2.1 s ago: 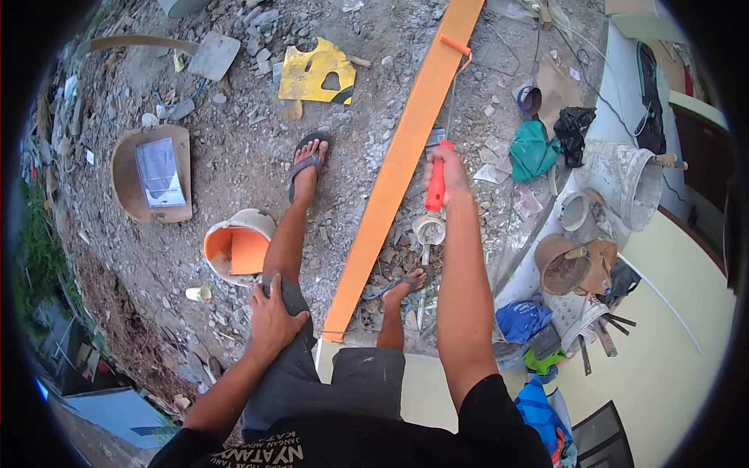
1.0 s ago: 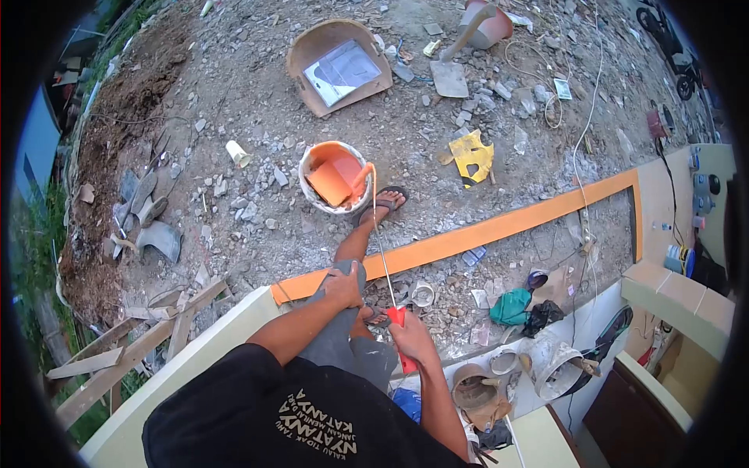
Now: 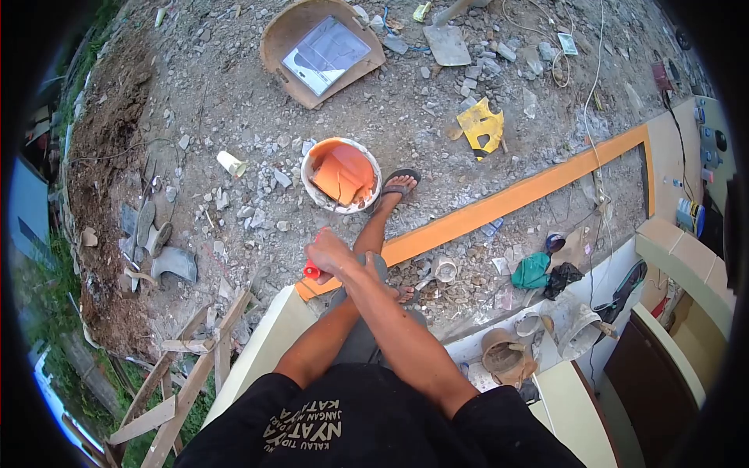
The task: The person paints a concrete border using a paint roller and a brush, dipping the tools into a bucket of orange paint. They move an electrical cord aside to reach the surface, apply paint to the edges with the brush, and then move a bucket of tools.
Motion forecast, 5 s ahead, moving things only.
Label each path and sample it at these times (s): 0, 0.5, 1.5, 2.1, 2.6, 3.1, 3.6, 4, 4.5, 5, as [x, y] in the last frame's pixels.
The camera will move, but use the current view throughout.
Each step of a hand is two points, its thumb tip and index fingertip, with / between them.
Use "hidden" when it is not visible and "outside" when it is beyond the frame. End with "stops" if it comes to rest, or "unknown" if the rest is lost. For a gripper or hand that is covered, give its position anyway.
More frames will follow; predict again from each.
paint roller with red handle: [331, 222] [330, 223] [332, 220] [332, 225] [337, 241] [406, 219] [573, 225] [591, 274] [574, 247] [569, 221]
left hand: [387, 288]/[370, 251] [392, 288]/[370, 249] [385, 287]/[366, 251] [400, 264]/[385, 231] [405, 261]/[397, 228] [391, 266]/[392, 236] [415, 230]/[396, 208] [475, 209]/[455, 198] [550, 247]/[552, 205] [547, 221]/[555, 186]
right hand: [311, 254]/[320, 249] [298, 263]/[309, 268] [302, 252]/[317, 255] [300, 250]/[322, 259] [313, 273]/[330, 272] [371, 238]/[384, 259] [548, 329]/[541, 329] [561, 324]/[561, 324] [554, 285]/[555, 281] [547, 257]/[548, 257]

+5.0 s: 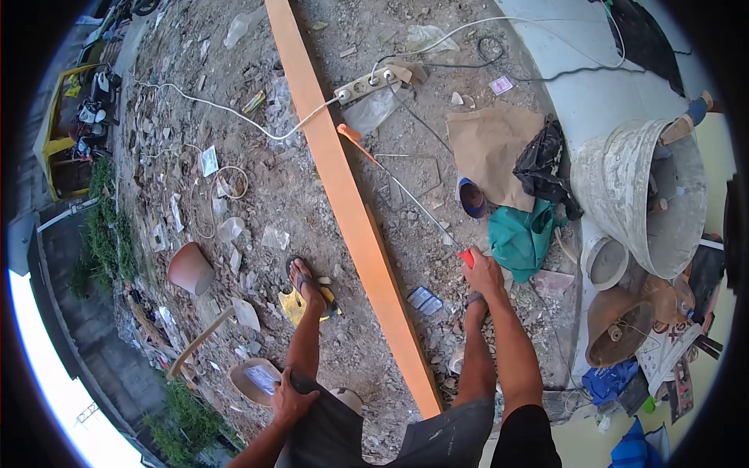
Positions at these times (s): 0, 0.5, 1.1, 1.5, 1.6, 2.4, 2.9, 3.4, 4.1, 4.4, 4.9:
paint roller with red handle: [412, 198] [405, 193] [402, 196] [408, 209] [418, 244] [428, 269] [416, 236] [438, 281] [401, 198] [396, 198] [375, 149]
white electrical cord: [242, 116] [242, 116] [242, 116] [242, 116] [242, 116] [242, 116] [242, 116] [242, 116] [242, 116] [250, 125] [240, 99]
right hand: [467, 266]/[472, 255] [458, 250]/[462, 239] [457, 253]/[459, 241] [465, 265]/[468, 252] [479, 295]/[482, 284] [488, 317]/[491, 310] [476, 286]/[479, 277] [501, 326]/[503, 315] [465, 260]/[470, 251] [456, 260]/[460, 251] [424, 210]/[429, 204]

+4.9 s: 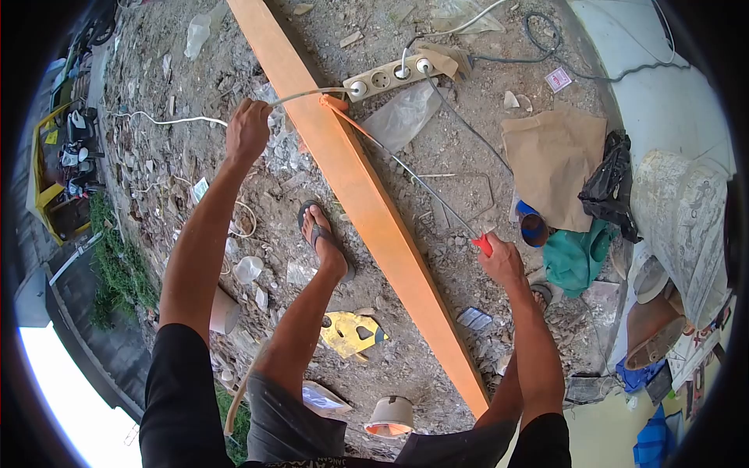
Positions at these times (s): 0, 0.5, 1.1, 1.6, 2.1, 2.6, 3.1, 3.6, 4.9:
paint roller with red handle: [413, 174] [419, 196] [453, 245] [424, 163] [410, 157] [415, 173] [362, 85] [369, 105] [280, 6]
white electrical cord: [220, 122] [222, 126] [232, 148] [234, 148] [246, 138] stops
left hand: [268, 106]/[266, 107] [271, 116]/[268, 116] [288, 166]/[287, 163] [290, 175]/[290, 172] [297, 215]/[294, 192] [258, 370]/[244, 346] [270, 368]/[252, 347] [259, 360]/[244, 340] [226, 332]/[219, 317]
right hand: [483, 251]/[488, 243] [489, 273]/[494, 264] [521, 333]/[524, 320] [507, 263]/[511, 250] [489, 239]/[494, 228] [489, 251]/[492, 239] [437, 153]/[442, 141] [444, 182]/[450, 172] [329, 47]/[339, 41]

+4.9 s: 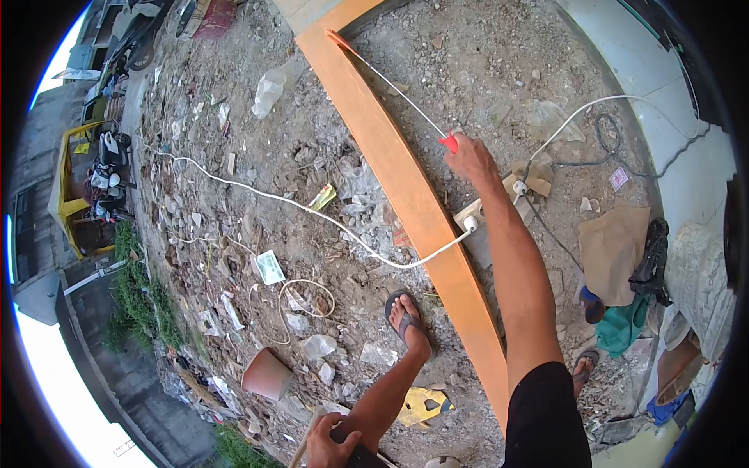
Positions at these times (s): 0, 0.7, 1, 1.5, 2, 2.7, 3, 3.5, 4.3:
paint roller with red handle: [397, 91] [404, 102] [445, 171] [438, 144] [420, 119] [411, 101] [459, 171] [498, 236] [500, 330]
left hand: [358, 432]/[343, 417] [362, 432]/[346, 414] [371, 438]/[354, 425] [375, 440]/[358, 427] [372, 441]/[355, 427] [374, 441]/[357, 428] [384, 445]/[367, 432] [400, 452]/[384, 439] [415, 462]/[398, 449]
right hand: [451, 153]/[456, 145] [463, 169]/[464, 158] [509, 256]/[510, 243] [498, 223]/[503, 212] [479, 189]/[482, 179] [465, 168]/[469, 159] [521, 248]/[522, 237] [557, 308]/[559, 298] [532, 413]/[535, 416]

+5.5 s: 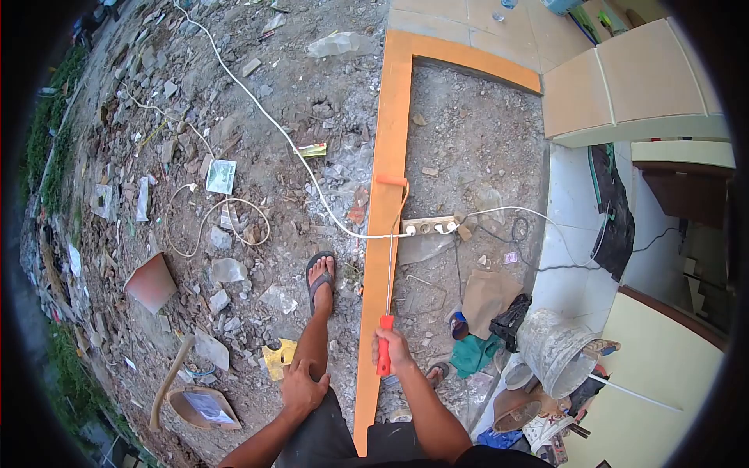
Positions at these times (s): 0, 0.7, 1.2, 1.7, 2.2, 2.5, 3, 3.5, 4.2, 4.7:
paint roller with red handle: [390, 274] [384, 95] [387, 210] [385, 253] [392, 78] [386, 153] [376, 317] [414, 252] outside outside
left hand: [327, 378]/[311, 366] [303, 360]/[288, 346] [317, 369]/[303, 354] [328, 379]/[313, 365] [286, 339]/[275, 323] [297, 347]/[286, 329] [295, 359]/[286, 337] [228, 375]/[221, 361] [222, 273]/[229, 268] [315, 401]/[307, 388]
right hand: [379, 328]/[376, 334] [378, 112]/[377, 122] [385, 247]/[381, 258] [385, 297]/[378, 306] [395, 90]/[385, 106] [387, 185]/[376, 202] [369, 359]/[357, 369] [380, 282]/[372, 292] outside outside

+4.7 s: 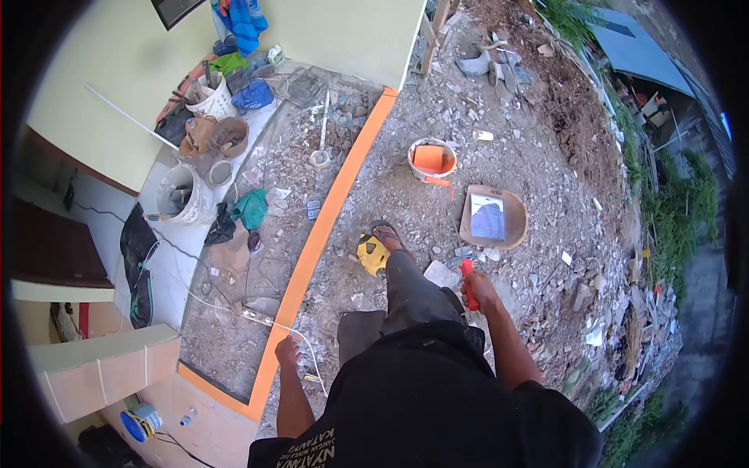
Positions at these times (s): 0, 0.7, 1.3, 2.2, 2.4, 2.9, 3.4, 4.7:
paint roller with red handle: [456, 240] [455, 154] [452, 136] [445, 137] [447, 132] [442, 135] [446, 130] [322, 264]
left hand: [288, 335]/[291, 339] [343, 288]/[342, 294] [398, 247]/[395, 256] [409, 240]/[405, 252] [411, 247]/[406, 258] [407, 236]/[401, 248] [408, 233]/[403, 242] [363, 405]/[367, 403]
right hand: [464, 278]/[462, 279] [455, 165]/[456, 168] [453, 142]/[455, 144] [448, 137]/[450, 136] [449, 131]/[451, 131] [447, 135]/[448, 135] [450, 132]/[449, 133] [341, 261]/[345, 259]

